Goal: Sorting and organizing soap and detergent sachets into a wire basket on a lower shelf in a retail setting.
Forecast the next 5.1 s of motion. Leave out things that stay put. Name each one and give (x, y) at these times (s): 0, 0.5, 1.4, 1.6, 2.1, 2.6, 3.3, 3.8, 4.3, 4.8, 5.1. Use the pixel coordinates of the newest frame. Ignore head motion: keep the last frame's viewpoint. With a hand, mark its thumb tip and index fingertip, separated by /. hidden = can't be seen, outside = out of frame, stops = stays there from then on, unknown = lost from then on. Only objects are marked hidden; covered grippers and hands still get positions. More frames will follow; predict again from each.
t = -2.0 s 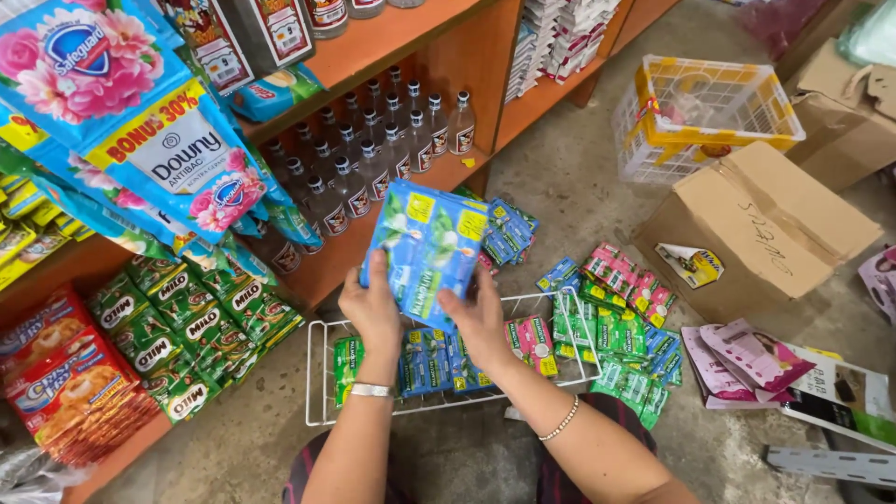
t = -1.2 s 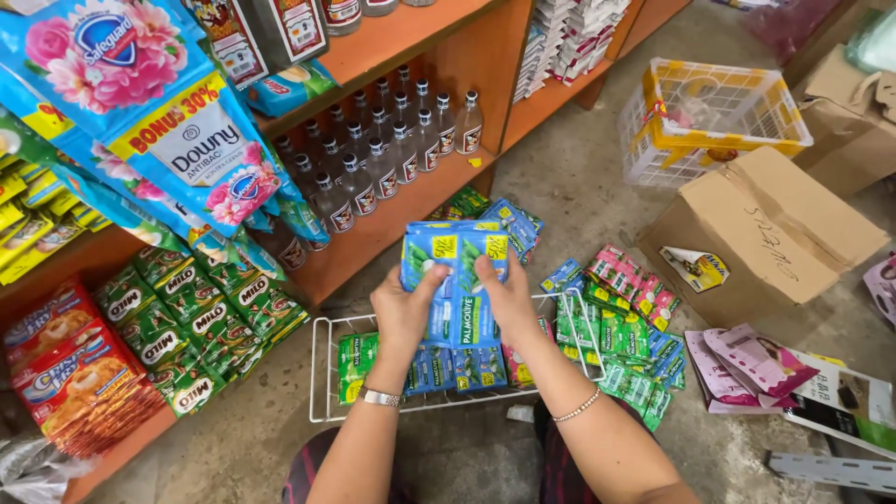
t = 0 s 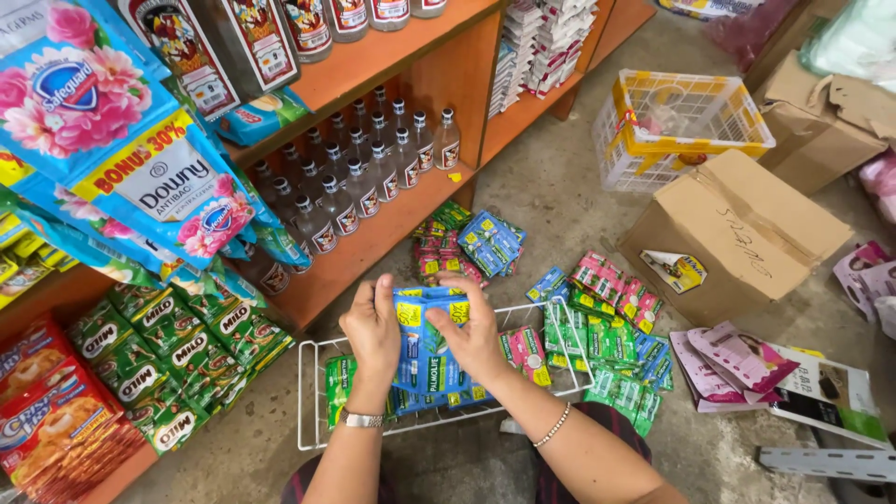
blue Palmolive sachet bundle: (430, 339) (431, 333) (420, 278) (432, 320) (429, 298) (417, 328) (437, 323) (447, 396) (423, 389) (422, 380) (411, 379)
left hand: (386, 280)/(386, 291) (392, 279)/(388, 295) (411, 277)/(376, 274) (420, 292)/(355, 256) (407, 290)/(389, 275) (405, 300)/(383, 303) (422, 315)/(409, 327) (442, 403)/(407, 396) (424, 417)/(391, 391) (417, 404)/(411, 386) (458, 333)/(455, 316)
right hand: (427, 313)/(441, 283) (434, 318)/(453, 275) (443, 295)/(455, 266) (448, 323)/(449, 285) (451, 301)/(463, 269) (452, 305)/(472, 270) (453, 305)/(463, 309) (455, 380)/(471, 378) (436, 402)/(456, 367) (439, 391)/(453, 365) (491, 286)/(487, 286)

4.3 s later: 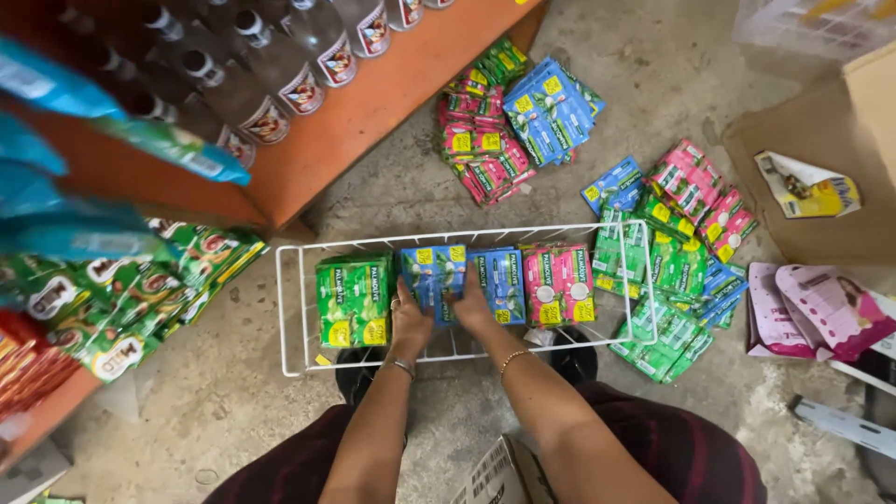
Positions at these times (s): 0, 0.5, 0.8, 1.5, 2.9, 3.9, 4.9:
blue Palmolive sachet bundle: (549, 112) (549, 112) (549, 112) (549, 121) outside outside outside
left hand: (431, 310)/(395, 278) (424, 300)/(419, 279) (483, 236)/(482, 213) (535, 145)/(518, 135) outside unknown
right hand: (447, 295)/(473, 259) (451, 287)/(470, 258) (538, 173)/(533, 172) (570, 152)/(592, 137) outside outside outside/(566, 431)

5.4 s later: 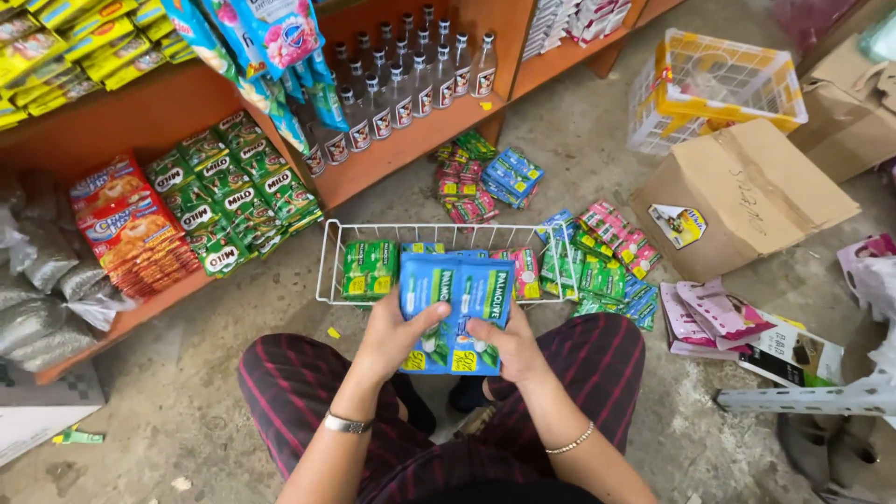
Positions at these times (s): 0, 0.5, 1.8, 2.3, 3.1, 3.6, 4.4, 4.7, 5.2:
blue Palmolive sachet bundle: (455, 314) (454, 346) (453, 308) (454, 344) (469, 336) (454, 335) (429, 283) (442, 282) (424, 331)
left hand: (444, 304)/(406, 272) (454, 312)/(419, 296) (418, 296)/(396, 281) (459, 328)/(418, 317) (445, 314)/(435, 299) (436, 276)/(417, 286) (431, 295)/(392, 277) (441, 308)/(396, 292) (401, 292)/(377, 286)
right hand: (474, 319)/(472, 291) (473, 323)/(480, 305) (486, 303)/(484, 286) (452, 365)/(463, 281) (499, 297)/(508, 271) (488, 309)/(502, 277) (463, 322)/(496, 267) (478, 292)/(501, 265) (464, 314)/(479, 274)

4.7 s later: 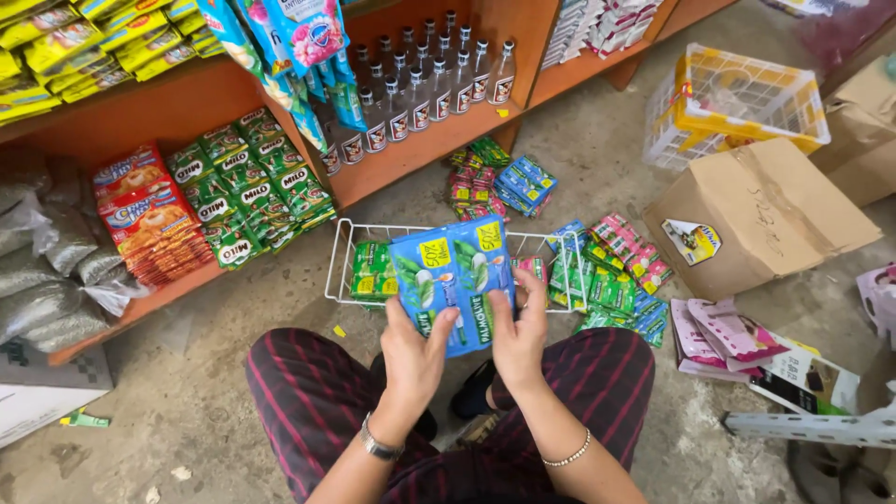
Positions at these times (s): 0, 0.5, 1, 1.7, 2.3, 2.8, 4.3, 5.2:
blue Palmolive sachet bundle: (454, 284) (433, 331) (454, 373) (403, 346) (483, 308) (443, 285) (434, 242) (434, 242)
blue Palmolive sachet bundle: (525, 185) (525, 185) (525, 185) (525, 185) (525, 185) (525, 185) (542, 182) (547, 130)
left hand: (451, 308)/(408, 291) (413, 291)/(390, 285) (459, 332)/(426, 315) (374, 335)/(348, 313) (475, 292)/(453, 305) (423, 304)/(414, 294) (520, 197)/(513, 177) (500, 152)/(504, 153)
right hand: (488, 296)/(512, 271) (473, 317)/(489, 278) (461, 344)/(466, 330) (421, 349)/(438, 315) (495, 298)/(505, 297) (455, 286)/(464, 278) (559, 212)/(562, 207) (578, 159)/(589, 138)

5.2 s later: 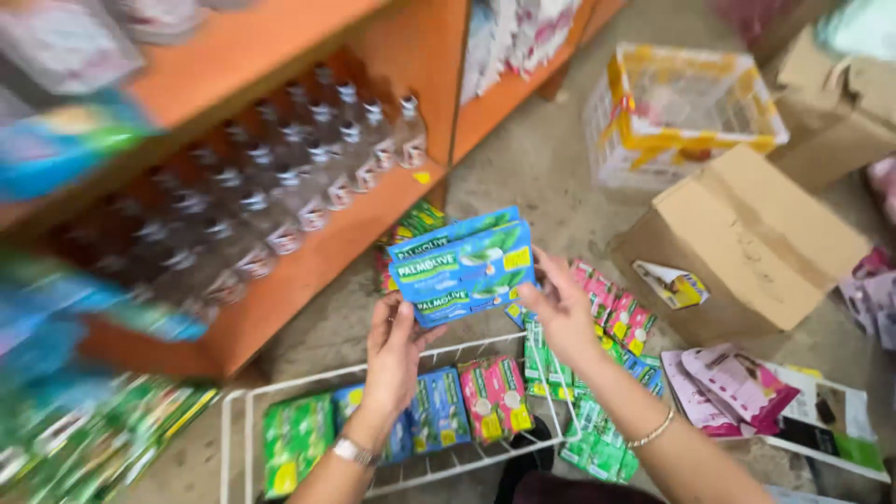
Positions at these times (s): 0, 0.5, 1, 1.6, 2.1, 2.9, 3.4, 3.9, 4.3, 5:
blue Palmolive sachet bundle: (463, 267) outside outside outside outside outside outside outside (362, 499) (351, 472)
left hand: (403, 307)/(411, 302) outside outside outside outside outside outside outside/(353, 499) (337, 377)/(324, 381) (330, 378)/(316, 375)
right hand: (519, 292)/(527, 255) outside/(486, 412) outside/(501, 457) outside/(498, 503) outside outside outside (430, 487)/(437, 442) (389, 404)/(394, 367) (377, 414)/(383, 378)

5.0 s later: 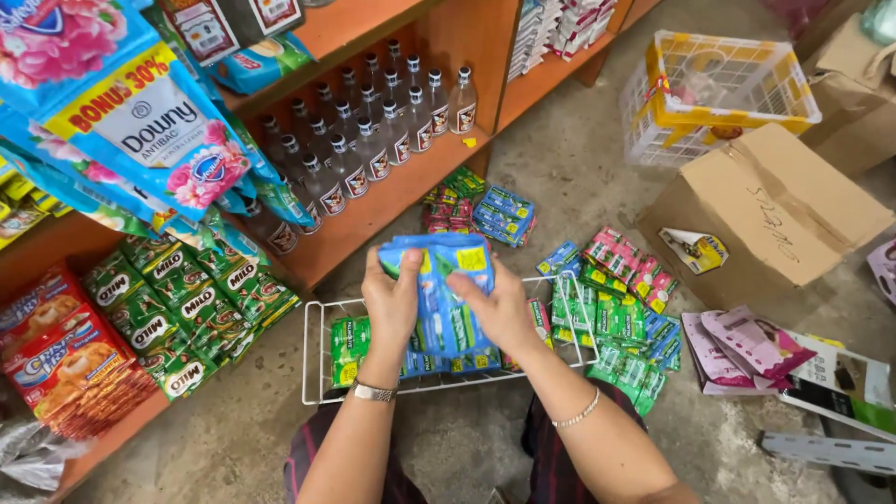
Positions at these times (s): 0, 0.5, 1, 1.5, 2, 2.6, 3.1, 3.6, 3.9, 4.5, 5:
blue Palmolive sachet bundle: (441, 297) (435, 268) (444, 245) (392, 264) (418, 283) (426, 324) (419, 297) (451, 273) (435, 264) (399, 301) (430, 295)
left hand: (418, 252)/(403, 257) (428, 252)/(399, 261) (412, 254)/(406, 263) (327, 251)/(366, 240) (363, 247)/(356, 247) (404, 255)/(384, 268) (390, 252)/(386, 264) (439, 278)/(415, 274) (418, 261)/(404, 277) (364, 253)/(350, 270) (413, 291)/(400, 292)
right hand: (453, 279)/(456, 258) (442, 290)/(455, 253) (450, 272)/(461, 243) (455, 312)/(446, 260) (449, 273)/(454, 260) (423, 296)/(445, 284) (449, 280)/(458, 261) (474, 251)/(475, 243) (476, 270)/(476, 254) (422, 306)/(449, 270) (454, 273)/(457, 262)

